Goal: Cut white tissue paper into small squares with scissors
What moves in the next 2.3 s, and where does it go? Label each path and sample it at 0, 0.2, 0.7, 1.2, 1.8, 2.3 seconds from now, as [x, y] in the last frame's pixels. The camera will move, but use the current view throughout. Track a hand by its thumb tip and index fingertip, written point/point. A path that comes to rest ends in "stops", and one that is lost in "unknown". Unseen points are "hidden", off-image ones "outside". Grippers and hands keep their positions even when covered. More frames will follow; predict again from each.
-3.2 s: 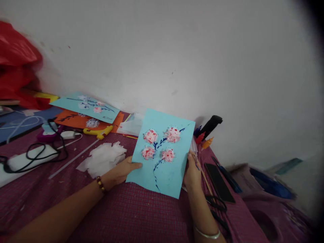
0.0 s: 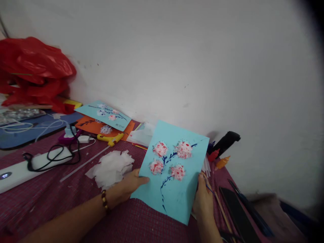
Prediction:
left hand: [153, 181]/[156, 178] [153, 181]/[157, 179] [154, 180]/[157, 178] [154, 180]/[156, 179] [154, 183]/[155, 182] [150, 185]/[153, 185]

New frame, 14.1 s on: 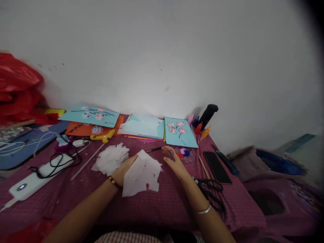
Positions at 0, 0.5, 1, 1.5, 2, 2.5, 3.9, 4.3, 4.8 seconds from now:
thin blue paintbrush: [171, 153] [171, 159] [178, 153] [172, 155] hidden hidden [170, 157] [153, 157] [196, 158]
paint-stained white tissue paper: [143, 175] [145, 172] [151, 172] [148, 171] [147, 167] [151, 164] [157, 186] [153, 181] [153, 183]
left hand: [147, 156]/[148, 159] [145, 157]/[150, 166] [149, 166]/[151, 163] [147, 157]/[148, 154] [142, 151]/[143, 153] [152, 137]/[153, 140] [148, 191]/[144, 195] [145, 188]/[146, 190] [145, 189]/[146, 194]
right hand: [165, 158]/[164, 148] [162, 158]/[161, 158] [167, 147]/[167, 147] [164, 151]/[164, 151] [168, 148]/[162, 149] [167, 151]/[166, 149] [164, 154]/[161, 153] [158, 157]/[155, 155] [191, 161]/[192, 159]

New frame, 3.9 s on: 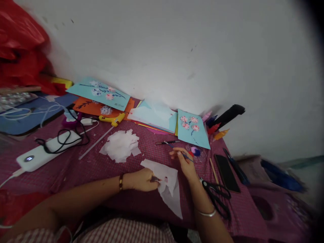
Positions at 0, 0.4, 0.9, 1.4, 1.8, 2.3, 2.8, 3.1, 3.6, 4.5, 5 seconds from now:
thin blue paintbrush: [186, 157] [168, 153] [207, 160] [206, 163] [206, 166] stops
paint-stained white tissue paper: [166, 182] [168, 181] [167, 181] [168, 181] [165, 180] [162, 168] [163, 154] [162, 176] [157, 181] [159, 170] [145, 170]
left hand: [156, 186]/[152, 189] [154, 182]/[155, 185] [154, 183]/[155, 189] [153, 179]/[153, 184] [153, 198]/[156, 195] [158, 140]/[159, 140] [153, 181]/[155, 186] [143, 197]/[149, 200] [137, 204]/[147, 205] [149, 179]/[145, 182] [168, 147]/[164, 147]
right hand: [178, 151]/[174, 150] [173, 154]/[168, 150] [201, 162]/[202, 159] [192, 165]/[193, 157] [169, 153]/[169, 154] [178, 142]/[176, 142] [183, 185]/[187, 182] [176, 200]/[173, 199] [175, 216]/[166, 206] [177, 190]/[174, 189] [173, 209]/[173, 209]

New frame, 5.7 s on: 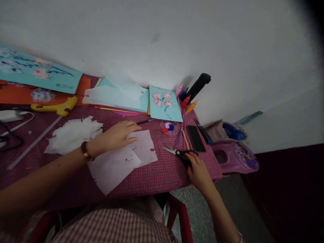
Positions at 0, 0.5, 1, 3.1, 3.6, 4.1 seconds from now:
paint-stained white tissue paper: [124, 159] [123, 157] [121, 155] [110, 166] stops
black-handled scissors: [181, 155] [181, 158] [181, 184] [188, 121] [186, 127] [186, 127]
dark teal utility knife: [205, 134] [205, 134] [205, 134] [205, 134] [203, 131] [203, 147]
left hand: [137, 138]/[141, 130] [110, 192]/[113, 183] [108, 178]/[112, 178] unknown
right hand: [190, 166]/[185, 155] [188, 166]/[182, 154] [185, 190]/[179, 179] [187, 123]/[190, 121] [202, 130]/[204, 128] [208, 141]/[202, 142]

